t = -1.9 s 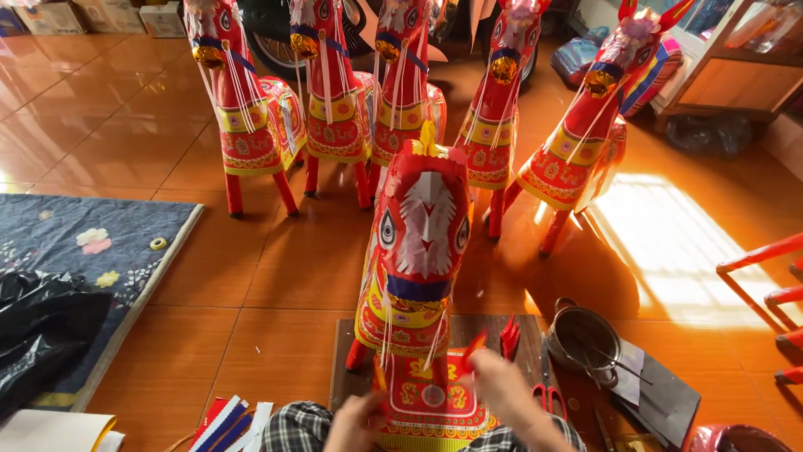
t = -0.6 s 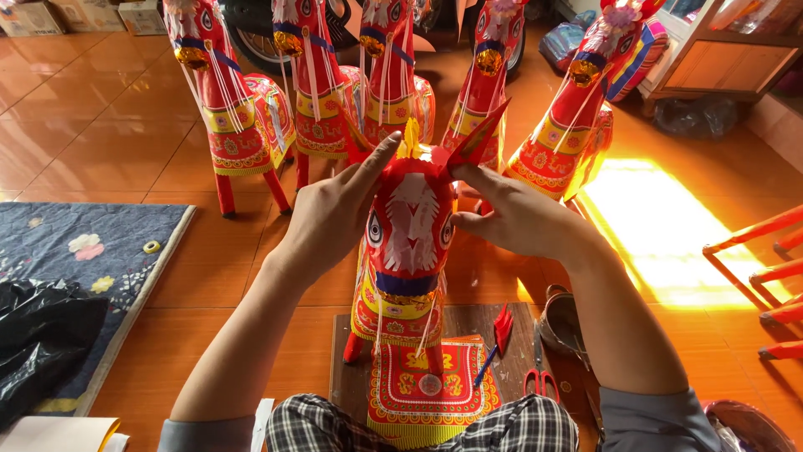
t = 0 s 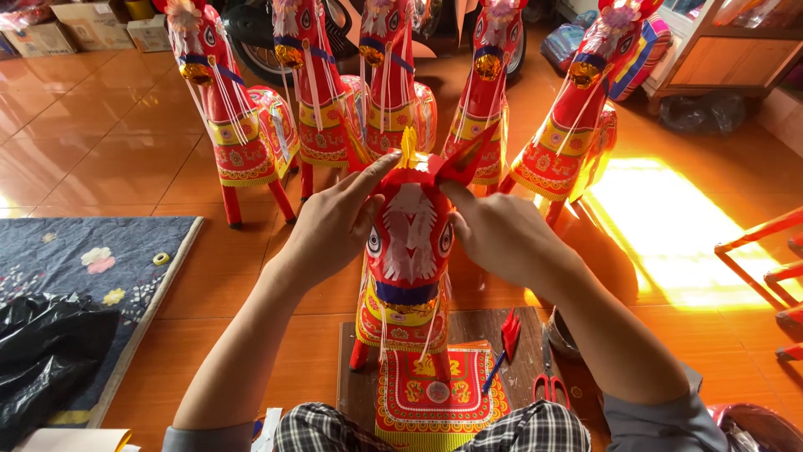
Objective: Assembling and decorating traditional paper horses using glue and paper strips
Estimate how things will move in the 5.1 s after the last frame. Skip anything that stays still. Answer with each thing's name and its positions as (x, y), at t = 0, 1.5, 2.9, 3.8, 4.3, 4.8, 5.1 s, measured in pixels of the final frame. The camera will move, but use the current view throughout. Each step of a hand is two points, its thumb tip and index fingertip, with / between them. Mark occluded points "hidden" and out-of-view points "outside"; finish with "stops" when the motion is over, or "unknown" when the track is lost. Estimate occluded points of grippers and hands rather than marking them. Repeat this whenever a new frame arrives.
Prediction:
left hand: (382, 197)/(398, 147) (376, 181)/(389, 132) outside/(445, 437) outside/(454, 437) outside/(438, 434) outside/(445, 442) outside/(444, 438)
right hand: (459, 219)/(436, 184) (456, 215)/(440, 187) outside outside outside outside outside

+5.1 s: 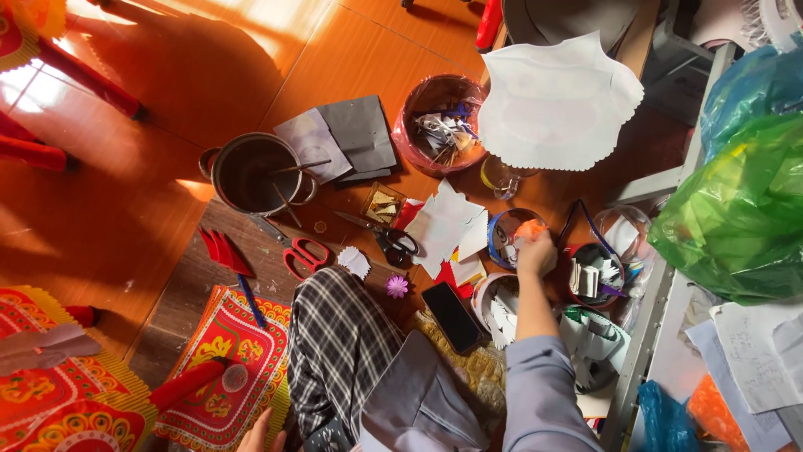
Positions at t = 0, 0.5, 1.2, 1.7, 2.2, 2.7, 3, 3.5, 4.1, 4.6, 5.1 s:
purple paper flower: hidden hidden hidden hidden hidden hidden hidden (268, 288) (284, 428) (291, 280) (207, 317)
orange paper flower: (529, 231) (534, 229) (313, 410) (271, 396) (261, 431) outside outside (201, 442) outside outside outside
stack of orange paper flowers: (532, 234) (537, 229) (356, 375) (415, 309) stops
thin glue stick: (286, 206) (286, 206) (286, 206) (286, 206) (273, 203) (264, 214) (267, 215) (247, 269) (243, 442) (241, 271) (240, 247)
left hand: (284, 435)/(271, 409) (283, 437)/(269, 411) (311, 418)/(303, 393) (274, 406)/(267, 387) (251, 426)/(235, 413) outside/(229, 448) outside/(205, 448) outside/(192, 439) outside outside outside
right hand: (530, 229)/(534, 234) (544, 236)/(545, 241) (304, 391)/(302, 390) (278, 390)/(268, 388) (261, 252)/(259, 248) (296, 240)/(286, 229) (293, 244)/(287, 236) (267, 294)/(252, 285) (282, 436)/(269, 432) (284, 285)/(278, 277) (215, 311)/(194, 284)

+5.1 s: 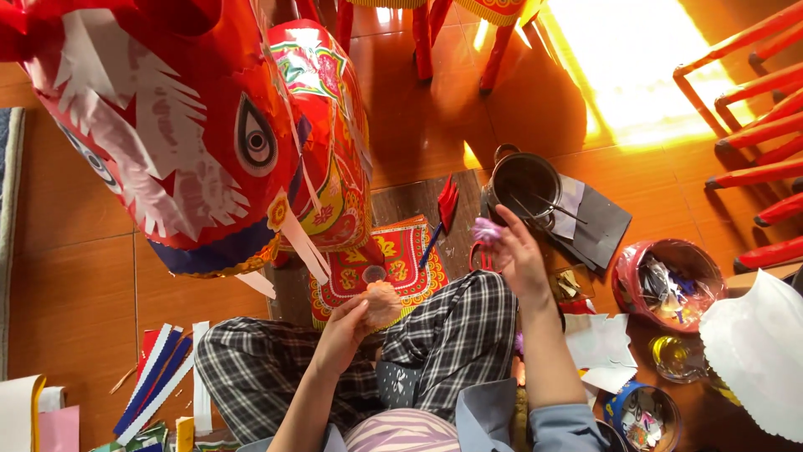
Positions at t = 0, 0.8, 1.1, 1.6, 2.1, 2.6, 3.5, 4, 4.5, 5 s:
purple paper flower: (487, 231) (419, 287) (391, 316) (388, 302) (380, 305) (386, 296) hidden hidden hidden hidden
orange paper flower: (380, 304) (390, 319) (389, 297) (390, 295) (385, 302) (386, 293) (369, 296) (370, 301) (361, 281) (358, 283)
thin glue stick: (527, 211) (527, 211) (527, 211) (527, 211) (527, 211) (527, 211) (513, 212) (505, 215) (411, 291) (406, 294)
left hand: (368, 300)/(376, 295) (378, 312)/(394, 301) (370, 300)/(381, 288) (385, 306)/(391, 297) (384, 311)/(382, 292) (380, 306)/(372, 286) (360, 296)/(361, 291) (359, 305)/(357, 298) (349, 286)/(351, 286) (347, 288)/(355, 279)
right hand: (503, 233)/(500, 207) (420, 291)/(436, 247) (390, 318)/(393, 280) (384, 311)/(388, 276) (384, 310)/(391, 299) (389, 302)/(394, 299) (523, 243)/(525, 235) (507, 234)/(498, 234) (464, 311)/(451, 303) (453, 317)/(442, 309)

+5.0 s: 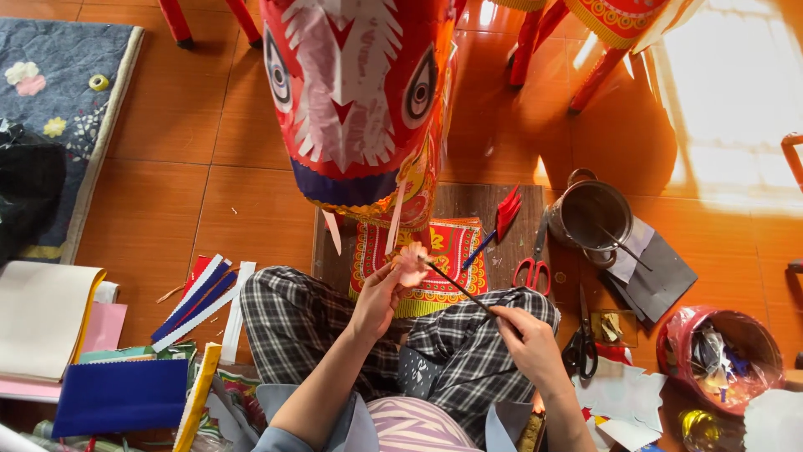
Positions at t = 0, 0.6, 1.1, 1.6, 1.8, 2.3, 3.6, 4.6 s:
purple paper flower: hidden hidden hidden (374, 297) (358, 271) outside outside outside
orange paper flower: (410, 264) (438, 282) (418, 317) (373, 280) (358, 249) outside outside outside
thin glue stick: (458, 288) (600, 237) (588, 279) stops
left hand: (400, 266)/(408, 260) (423, 273)/(434, 279) (402, 315)/(425, 299) (362, 316)/(357, 313) (337, 278)/(330, 271) outside outside (254, 108)/(215, 33)
right hand: (498, 323)/(488, 312) (604, 266)/(614, 248) (442, 330)/(428, 334) (370, 336)/(376, 317) (362, 290)/(377, 288) outside outside (483, 164)/(481, 137)

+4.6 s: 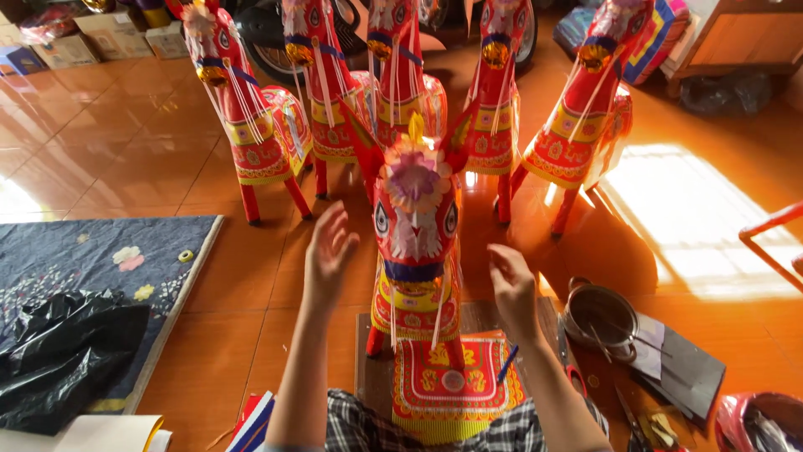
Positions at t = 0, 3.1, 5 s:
left hand: (358, 237)/(338, 204) (382, 341)/(380, 350) unknown
right hand: (492, 260)/(487, 243) (419, 337)/(420, 334) outside

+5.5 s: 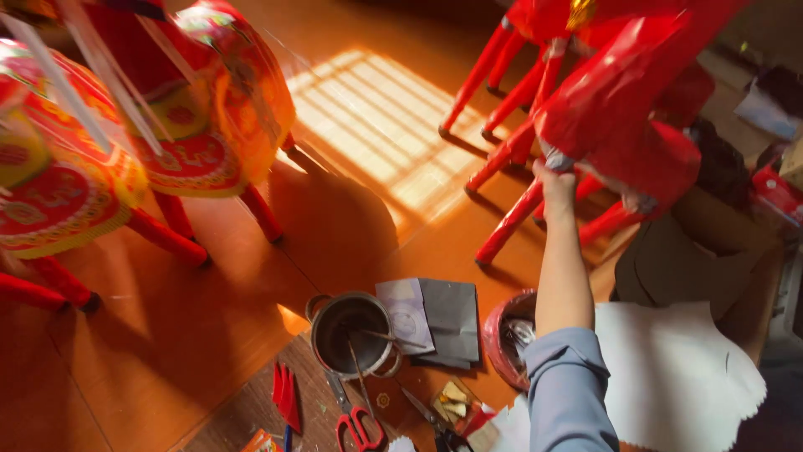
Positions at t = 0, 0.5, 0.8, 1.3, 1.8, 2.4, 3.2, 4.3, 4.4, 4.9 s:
thin glue stick: (359, 374) (359, 374) (359, 374) (359, 374) (359, 374) (355, 377) (294, 390) outside outside outside
plain red paper horse: (621, 119) (649, 95) outside outside outside outside outside outside outside outside
right hand: (534, 162)/(551, 161) (494, 213)/(523, 206) outside outside outside (344, 424)/(343, 410) outside outside outside outside

